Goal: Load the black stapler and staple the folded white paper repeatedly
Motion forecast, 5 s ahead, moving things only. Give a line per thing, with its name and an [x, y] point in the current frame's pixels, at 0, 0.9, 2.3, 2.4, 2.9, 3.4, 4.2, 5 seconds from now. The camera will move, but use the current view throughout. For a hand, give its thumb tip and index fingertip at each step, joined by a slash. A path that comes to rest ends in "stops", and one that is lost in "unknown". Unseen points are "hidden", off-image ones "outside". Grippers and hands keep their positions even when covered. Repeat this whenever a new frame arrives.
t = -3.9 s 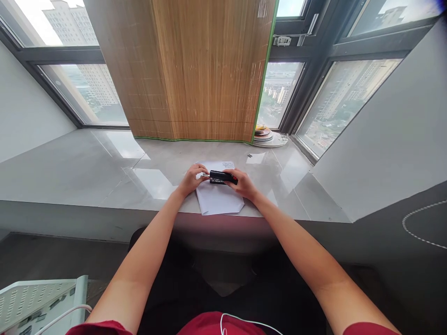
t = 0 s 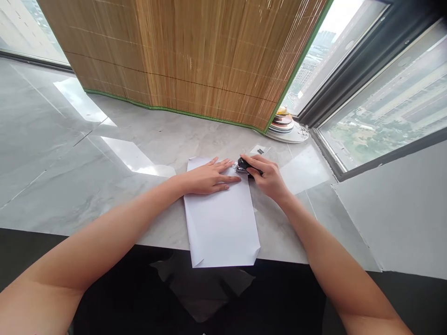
black stapler: [248, 167] [245, 168] [257, 162] [257, 162] [226, 181] [229, 187] [227, 183] [271, 185]
folded white paper: [221, 212] [221, 212] [221, 212] [221, 212] [221, 212] [221, 212] [222, 213] [264, 207]
left hand: [231, 190]/[241, 183] [229, 187]/[241, 181] [228, 186]/[237, 172] [228, 186]/[237, 172] [205, 145]/[209, 140] [198, 141]/[197, 144] [197, 142]/[194, 145] [196, 144]/[192, 148]
right hand: [249, 167]/[238, 156] [248, 168]/[234, 158] [257, 168]/[255, 151] [258, 167]/[257, 156] [226, 188]/[224, 180] [291, 152]/[290, 160] [230, 192]/[231, 182] unknown

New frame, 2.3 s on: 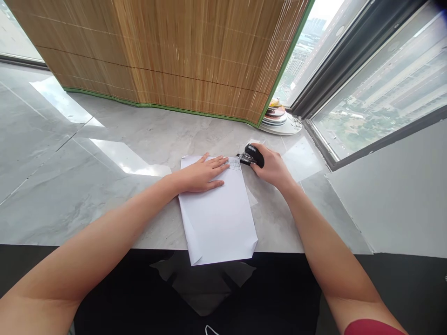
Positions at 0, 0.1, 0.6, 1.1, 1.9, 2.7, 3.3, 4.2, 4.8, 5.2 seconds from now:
black stapler: [251, 156] [252, 156] [221, 178] [224, 184] [222, 180] [266, 179] [266, 179] [207, 170] [169, 167] [169, 167]
folded white paper: [217, 209] [217, 209] [217, 209] [217, 209] [219, 211] [260, 201] [260, 201] [200, 194] [166, 193] [166, 193]
left hand: [223, 183]/[232, 168] [223, 183]/[232, 168] [197, 142]/[201, 137] [190, 139]/[188, 142] [188, 140]/[186, 143] [188, 142]/[184, 147] [182, 138]/[174, 144] [107, 114]/[109, 133] [101, 110]/[105, 134] [107, 112]/[107, 132]
right hand: [251, 163]/[249, 146] [253, 162]/[251, 150] [221, 185]/[219, 177] [284, 145]/[284, 153] [226, 189]/[226, 178] unknown

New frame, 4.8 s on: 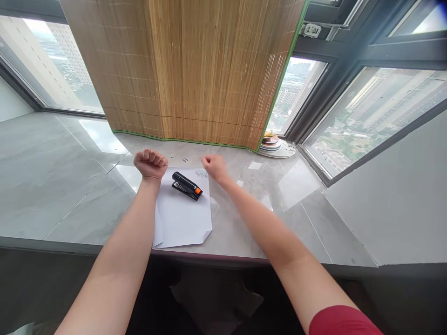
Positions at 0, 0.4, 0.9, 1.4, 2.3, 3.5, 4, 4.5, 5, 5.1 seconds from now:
black stapler: [187, 186] [187, 186] [187, 186] [187, 184] [231, 181] [230, 186] [230, 186] [230, 186] [235, 177] [238, 173]
folded white paper: [183, 207] [183, 207] [183, 207] [186, 207] [230, 203] stops
left hand: [146, 146]/[146, 162] [149, 147]/[147, 160] [150, 148]/[147, 160] [152, 149]/[149, 159] [205, 178]/[199, 178] [207, 179]/[208, 183] [206, 177]/[209, 180] [204, 172]/[205, 172] [204, 163]/[206, 165] [206, 164]/[210, 167]
right hand: [204, 159]/[204, 165] [267, 170]/[272, 176] [257, 165]/[263, 174] [192, 193]/[197, 189] [233, 189]/[240, 188] [246, 185]/[251, 183] [244, 187]/[256, 185] [243, 180]/[253, 181] [236, 182]/[233, 176] [240, 178]/[235, 174]

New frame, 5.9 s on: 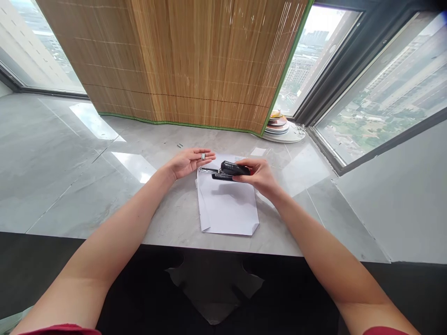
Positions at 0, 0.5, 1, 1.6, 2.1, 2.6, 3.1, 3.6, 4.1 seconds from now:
black stapler: [232, 171] [228, 181] [228, 181] [228, 181] [228, 181] [229, 180] [235, 172] stops
short strip of staples: [180, 145] [180, 145] [180, 145] [188, 148] [195, 150] hidden hidden hidden hidden
short strip of staples: [203, 156] hidden hidden hidden hidden [270, 150] stops
left hand: [204, 156]/[211, 152] [220, 164]/[219, 152] [224, 169]/[222, 154] [183, 155]/[188, 151] [199, 143]/[199, 146] [207, 151]/[203, 144] [216, 159]/[216, 158] [220, 169]/[220, 164] [217, 174]/[216, 169]
right hand: [232, 178]/[232, 168] [229, 175]/[222, 165] [230, 173]/[216, 167] [280, 163]/[271, 151] [270, 154]/[263, 153] [230, 183]/[226, 175] [236, 176]/[232, 168] stops

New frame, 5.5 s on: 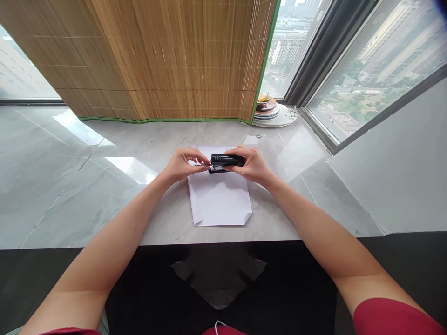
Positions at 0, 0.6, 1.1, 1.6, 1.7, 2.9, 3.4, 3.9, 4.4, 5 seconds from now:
black stapler: [227, 163] [230, 160] [229, 166] [223, 169] [228, 161] [243, 156] [241, 158] [240, 158] [235, 159] [233, 160]
folded white paper: [219, 187] [219, 187] [219, 187] [219, 187] [219, 187] [217, 199] [216, 205] stops
left hand: [211, 168]/[209, 163] [210, 169]/[209, 158] [212, 179]/[212, 162] [214, 176]/[211, 158] [212, 165]/[211, 153] [222, 181]/[232, 169] [225, 188]/[236, 174] stops
right hand: [226, 168]/[223, 158] [227, 166]/[227, 155] [227, 172]/[224, 161] [222, 172]/[220, 161] [226, 166]/[225, 154] [239, 155]/[231, 150] [234, 156]/[227, 153] [233, 155]/[224, 152] [230, 157]/[219, 153] [231, 159]/[219, 155]

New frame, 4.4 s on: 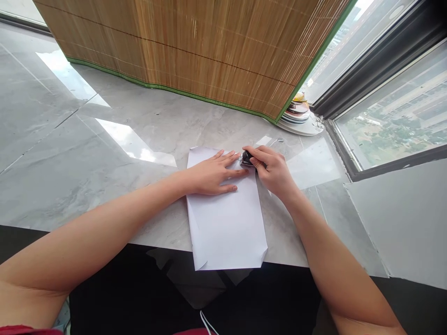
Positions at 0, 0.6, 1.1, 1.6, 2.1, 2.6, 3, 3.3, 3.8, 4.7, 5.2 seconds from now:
black stapler: [251, 159] [248, 159] [260, 157] [268, 145] [220, 169] [224, 172] [224, 172] [222, 172] [269, 170] [278, 168] [278, 168]
folded white paper: [226, 208] [226, 208] [226, 208] [226, 208] [226, 208] [226, 208] [226, 208] [226, 208] [265, 200] [273, 194] [273, 194]
left hand: [237, 189]/[250, 174] [237, 190]/[251, 174] [236, 188]/[248, 174] [234, 184]/[242, 157] [189, 129]/[195, 127] [186, 128]/[190, 127] stops
right hand: [252, 156]/[239, 148] [251, 159]/[237, 151] [260, 158]/[251, 146] [268, 153]/[272, 148] [225, 177]/[227, 167] [284, 146]/[284, 153] [278, 142]/[280, 154] [231, 172]/[234, 163] [270, 178]/[275, 172] [301, 150]/[306, 158] [304, 140]/[304, 148]

